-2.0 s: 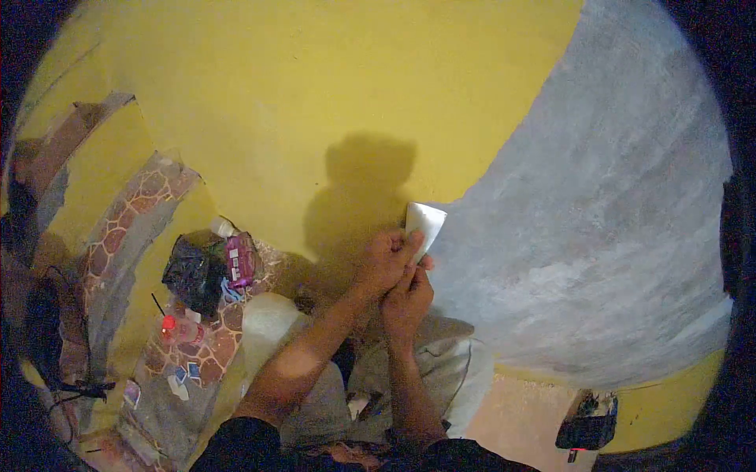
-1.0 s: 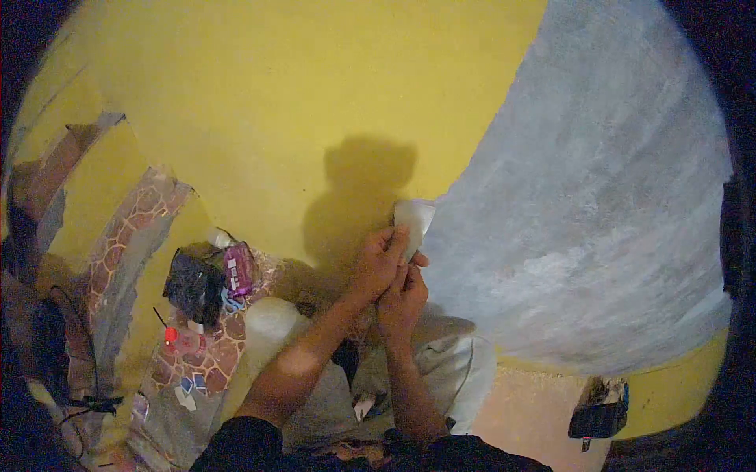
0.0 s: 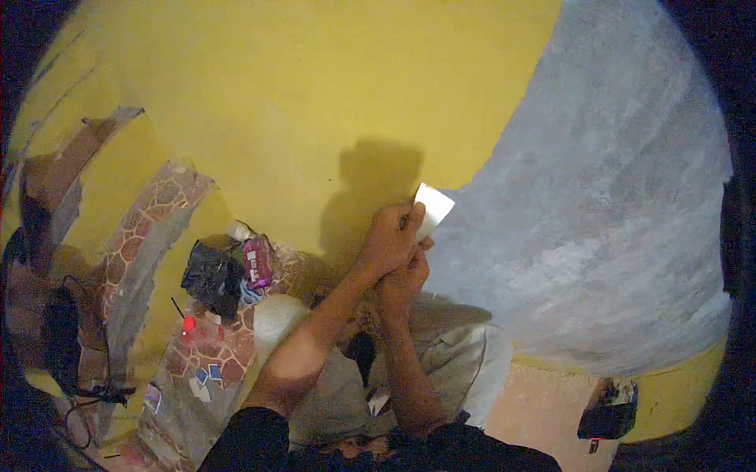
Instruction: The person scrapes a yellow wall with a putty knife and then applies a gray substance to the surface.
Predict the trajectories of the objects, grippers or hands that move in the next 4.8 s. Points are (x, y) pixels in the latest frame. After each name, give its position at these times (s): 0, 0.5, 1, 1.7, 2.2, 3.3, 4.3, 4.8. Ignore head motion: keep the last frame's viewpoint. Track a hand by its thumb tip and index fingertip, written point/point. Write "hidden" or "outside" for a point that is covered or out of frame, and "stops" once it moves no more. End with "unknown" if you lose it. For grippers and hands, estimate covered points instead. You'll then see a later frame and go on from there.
metal putty knife: (424, 219) (425, 218) (421, 190) (441, 237) (442, 226) (446, 232) (451, 221) (439, 188)
left hand: (423, 204)/(425, 226) (423, 204)/(412, 230) (407, 194)/(406, 199) (409, 235)/(405, 233) (440, 220)/(445, 239) (408, 203)/(426, 222) (454, 204)/(463, 224) (407, 190)/(419, 205)
right hand: (400, 241)/(393, 239) (416, 234)/(396, 235) (424, 208)/(417, 220) (439, 253)/(431, 264) (440, 245)/(430, 243) (444, 245)/(434, 255) (451, 231)/(446, 228) (444, 201)/(440, 214)

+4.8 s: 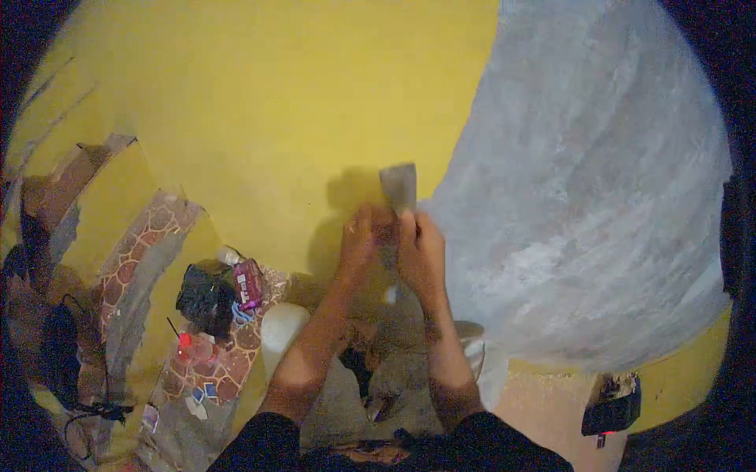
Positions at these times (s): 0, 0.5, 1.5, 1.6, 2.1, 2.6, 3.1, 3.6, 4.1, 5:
metal putty knife: (403, 202) (413, 237) (414, 229) (415, 229) (421, 225) (414, 231) (414, 196) (430, 228) (399, 239) (404, 228)
left hand: (376, 206)/(388, 219) (391, 236)/(393, 244) (410, 213)/(424, 233) (409, 213)/(425, 232) (414, 211)/(434, 228) (405, 232)/(410, 241) (407, 201)/(408, 218) (414, 211)/(414, 217) (393, 228)/(403, 241) (398, 215)/(407, 233)
right hand: (407, 212)/(406, 225) (410, 249)/(403, 264) (416, 237)/(410, 244) (414, 239)/(411, 242) (416, 239)/(416, 233) (407, 243)/(401, 244) (410, 208)/(403, 220) (422, 244)/(427, 256) (387, 277)/(390, 265) (396, 257)/(386, 260)

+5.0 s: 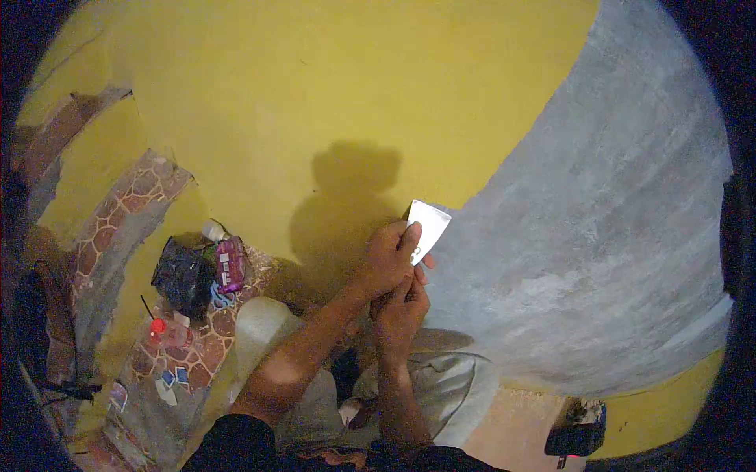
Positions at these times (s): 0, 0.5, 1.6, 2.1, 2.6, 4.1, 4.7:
metal putty knife: (422, 238) (424, 238) (424, 235) (439, 183) (445, 241) (429, 243) (436, 239)
left hand: (420, 224)/(424, 245) (422, 214)/(430, 238) (421, 225)/(420, 244) (434, 165)/(447, 203) (402, 251)/(387, 261) (416, 224)/(426, 238) (440, 227)/(441, 243)
right hand: (408, 270)/(394, 270) (412, 263)/(400, 259) (412, 261)/(398, 259) (437, 209)/(420, 209) (438, 267)/(425, 281) (424, 264)/(406, 271) (430, 261)/(414, 271)

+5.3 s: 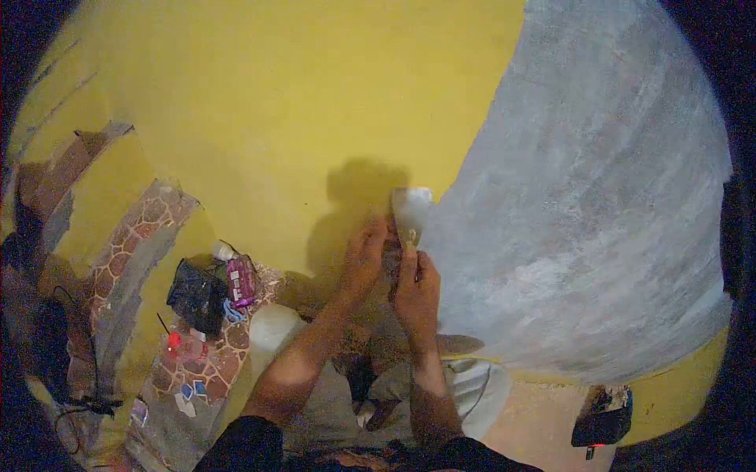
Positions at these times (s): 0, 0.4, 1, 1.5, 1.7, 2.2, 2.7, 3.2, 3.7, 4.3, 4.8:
metal putty knife: (411, 225) (416, 239) (417, 240) (417, 240) (418, 241) (413, 188) (418, 236) (422, 239) (403, 166) (415, 240) (418, 223)
left hand: (381, 221)/(393, 229) (414, 229)/(424, 245) (416, 230)/(427, 246) (414, 233)/(429, 253) (416, 232)/(428, 252) (403, 178)/(427, 199) (417, 228)/(428, 254) (423, 229)/(432, 250) (397, 154)/(421, 179) (418, 230)/(426, 253) (415, 211)/(430, 236)
right hand: (411, 249)/(402, 255) (409, 268)/(395, 278) (412, 274)/(397, 282) (414, 272)/(403, 275) (416, 271)/(408, 272) (422, 221)/(416, 224) (418, 266)/(407, 270) (421, 269)/(412, 274) (404, 204)/(410, 199) (410, 265)/(401, 265) (418, 252)/(420, 246)

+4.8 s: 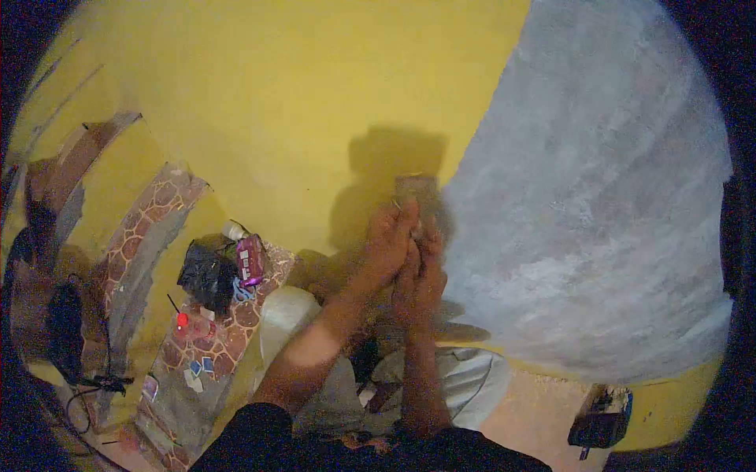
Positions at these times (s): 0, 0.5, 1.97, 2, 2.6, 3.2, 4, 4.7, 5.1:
metal putty knife: (417, 214) (479, 256) (417, 234) (417, 234) (415, 222) (429, 236) (426, 192) (433, 227) (427, 176)
left hand: (414, 201)/(430, 227) (477, 255)/(484, 273) (414, 230)/(421, 247) (414, 230)/(419, 246) (413, 210)/(408, 235) (409, 222)/(410, 220) (428, 191)/(440, 212) (432, 221)/(440, 238) (424, 166)/(443, 194)
right hand: (415, 244)/(419, 237) (472, 289)/(458, 288) (411, 265)/(409, 261) (412, 265)/(410, 259) (407, 251)/(393, 247) (426, 267)/(410, 272) (430, 224)/(423, 224) (430, 259)/(417, 266) (431, 208)/(421, 223)

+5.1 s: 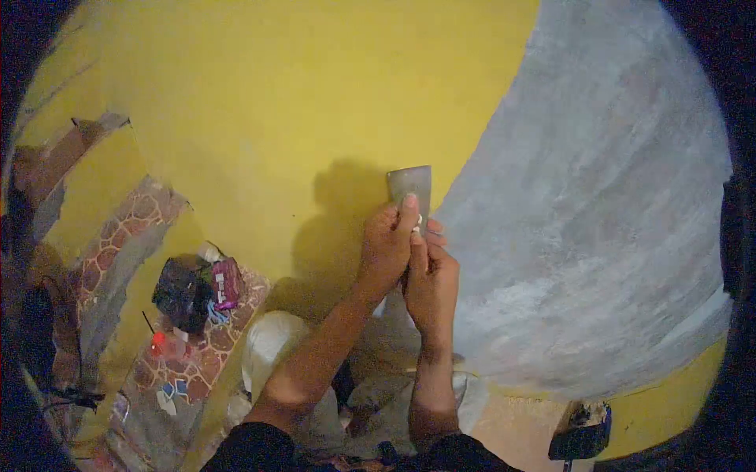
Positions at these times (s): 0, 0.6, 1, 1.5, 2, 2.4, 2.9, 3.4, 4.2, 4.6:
metal putty knife: (413, 208) (408, 255) (403, 231) (412, 255) (412, 252) (413, 252) (423, 267) (412, 261) (453, 276) (411, 260)
left hand: (412, 199)/(427, 224) (408, 248)/(410, 268) (405, 225)/(418, 254) (416, 247)/(418, 266) (415, 243)/(417, 264) (414, 239)/(421, 262) (414, 253)/(418, 262) (413, 257)/(416, 263) (456, 268)/(457, 287) (413, 254)/(420, 274)
right hand: (417, 237)/(406, 251) (408, 281)/(392, 292) (412, 255)/(404, 262) (410, 280)/(396, 285) (408, 275)/(393, 290) (412, 274)/(402, 279) (425, 298)/(416, 294) (405, 296)/(408, 293) (447, 306)/(437, 307) (410, 291)/(403, 290)

